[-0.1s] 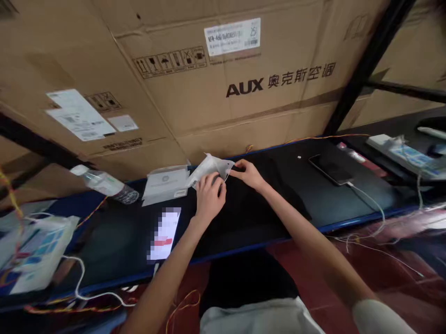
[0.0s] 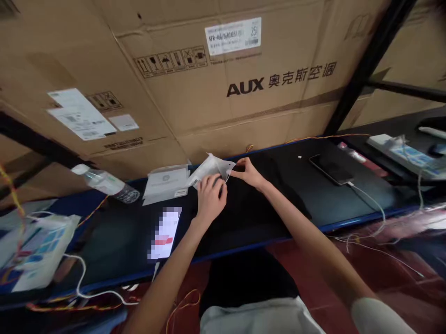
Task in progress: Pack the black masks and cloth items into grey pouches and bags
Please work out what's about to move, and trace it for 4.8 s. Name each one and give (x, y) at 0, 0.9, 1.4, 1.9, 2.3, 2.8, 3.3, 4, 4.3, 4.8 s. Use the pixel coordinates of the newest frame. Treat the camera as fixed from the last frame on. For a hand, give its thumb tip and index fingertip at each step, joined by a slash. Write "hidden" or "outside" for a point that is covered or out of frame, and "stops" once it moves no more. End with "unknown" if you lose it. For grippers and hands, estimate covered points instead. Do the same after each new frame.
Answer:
grey translucent pouch: (211, 168) (219, 157) (223, 159) (221, 161) (220, 161) (222, 158) (223, 157) (222, 165) stops
left hand: (225, 187)/(227, 187) (220, 174)/(216, 177) (216, 184)/(215, 172) (220, 178)/(217, 176) (220, 179)/(217, 174) (224, 174)/(223, 171) (230, 173)/(229, 171) (225, 180)/(225, 180) (225, 179)/(225, 183) (222, 184)/(223, 184)
right hand: (228, 172)/(234, 163) (237, 163)/(240, 158) (240, 163)/(247, 162) (225, 185)/(237, 166) (229, 189)/(218, 169) (231, 183)/(227, 167) (232, 176)/(229, 164) (232, 178)/(223, 166) (233, 178)/(226, 167) (236, 176)/(239, 165)

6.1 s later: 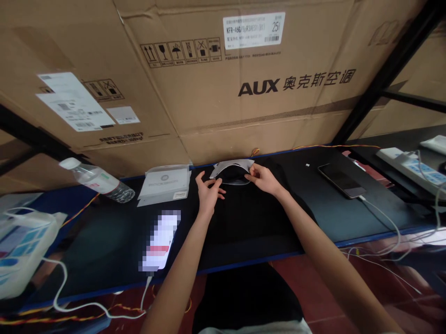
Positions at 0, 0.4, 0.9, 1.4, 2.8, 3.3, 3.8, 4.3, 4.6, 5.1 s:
left hand: (221, 179)/(206, 172) (221, 180)/(216, 179) (222, 181)/(217, 177) (223, 181)/(217, 178) (224, 182)/(225, 176) (224, 185)/(226, 179) (225, 179)/(221, 177) (224, 177)/(219, 178) stops
right hand: (245, 176)/(254, 176) (255, 176)/(252, 170) (245, 177)/(248, 170) (247, 177)/(248, 162) (250, 177)/(243, 162) (247, 177)/(245, 163) (243, 177)/(254, 171) (244, 174)/(247, 170) (244, 171)/(253, 171) (250, 170)/(252, 169)

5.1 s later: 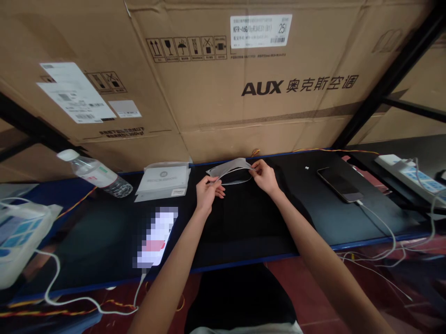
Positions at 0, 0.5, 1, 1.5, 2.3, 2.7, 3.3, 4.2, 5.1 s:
left hand: (224, 180)/(219, 180) (221, 184)/(223, 178) (219, 185)/(218, 179) (218, 188)/(216, 182) (221, 182)/(217, 192) (220, 186)/(214, 193) (221, 183)/(220, 192) (218, 184)/(216, 192) (222, 187)/(216, 195)
right hand: (250, 171)/(253, 169) (256, 167)/(258, 162) (220, 189)/(218, 186) (220, 190)/(217, 190) (221, 189)/(219, 190) (221, 189)/(219, 191) (225, 188)/(221, 187) (241, 174)/(250, 170) (222, 190)/(219, 193)

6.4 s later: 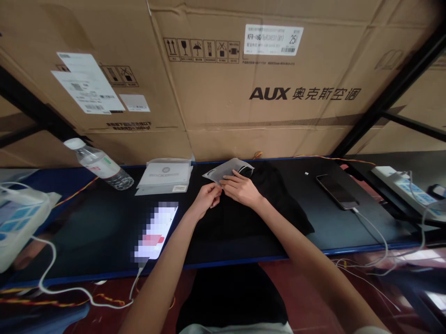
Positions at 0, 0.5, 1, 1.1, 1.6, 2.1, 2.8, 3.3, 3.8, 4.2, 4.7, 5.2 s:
folded black cloth mask: (245, 172) (241, 173) (238, 174) (240, 174) (243, 171) (243, 172) (242, 173) (243, 172) (245, 172) (245, 171) (244, 172) (235, 175)
left hand: (224, 186)/(218, 194) (225, 185)/(222, 192) (224, 185)/(224, 193) (225, 185)/(226, 192) (224, 186)/(224, 193) (223, 187)/(218, 194) (221, 187)/(216, 194) (227, 187)/(228, 194) (236, 187)/(235, 196) (235, 187)/(236, 196) (236, 189)/(235, 196) (216, 186)/(215, 192)
right hand: (225, 190)/(221, 191) (226, 186)/(223, 188) (232, 181)/(235, 167) (231, 180)/(238, 170) (231, 184)/(232, 185) (226, 189)/(221, 188) (226, 188)/(218, 188) (229, 187)/(227, 182) (233, 184)/(236, 194) (234, 185)/(237, 192) (234, 185)/(236, 192) (243, 178)/(248, 171)

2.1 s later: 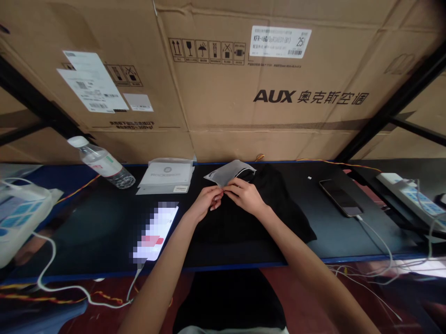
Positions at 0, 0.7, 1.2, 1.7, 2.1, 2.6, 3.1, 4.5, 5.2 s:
folded black cloth mask: (245, 174) (244, 176) (245, 175) (247, 175) (247, 174) (246, 175) (236, 178) (227, 176) (229, 176)
left hand: (224, 189)/(219, 196) (222, 189)/(217, 196) (228, 190)/(229, 197) (238, 190)/(236, 198) (237, 190)/(237, 199) (237, 192)/(236, 199) (217, 188)/(216, 194) (214, 179)/(212, 183) (212, 182)/(213, 177)
right hand: (227, 191)/(222, 190) (228, 190)/(219, 190) (231, 189)/(229, 184) (235, 186)/(237, 197) (236, 188)/(238, 195) (235, 188)/(237, 195) (245, 181)/(250, 174) (239, 175)/(244, 176) (240, 179)/(237, 168)

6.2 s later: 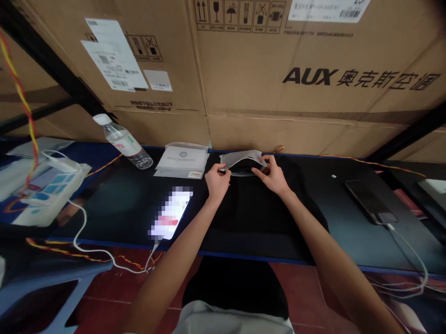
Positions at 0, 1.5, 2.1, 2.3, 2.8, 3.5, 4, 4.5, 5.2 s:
grey translucent pouch: (241, 159) (246, 160) (247, 160) (245, 161) (237, 160) (257, 151) (326, 157) (330, 162) (330, 162)
folded black cloth mask: (245, 166) (264, 165) (263, 166) (259, 166) (250, 168) (270, 166) (328, 166) (343, 172) (343, 172)
left hand: (228, 171)/(227, 165) (238, 178)/(238, 168) (238, 178)/(233, 171) (236, 177)/(235, 172) (234, 164)/(229, 165) (248, 166)/(245, 160) (249, 202)/(248, 186) (247, 213)/(241, 186) (255, 174)/(251, 166)
right hand: (254, 170)/(260, 163) (241, 178)/(235, 179) (241, 180)/(235, 180) (241, 181)/(238, 173) (258, 168)/(254, 160) (278, 146)/(265, 155) (335, 155)/(338, 156) (304, 164)/(311, 153) (272, 182)/(282, 171)

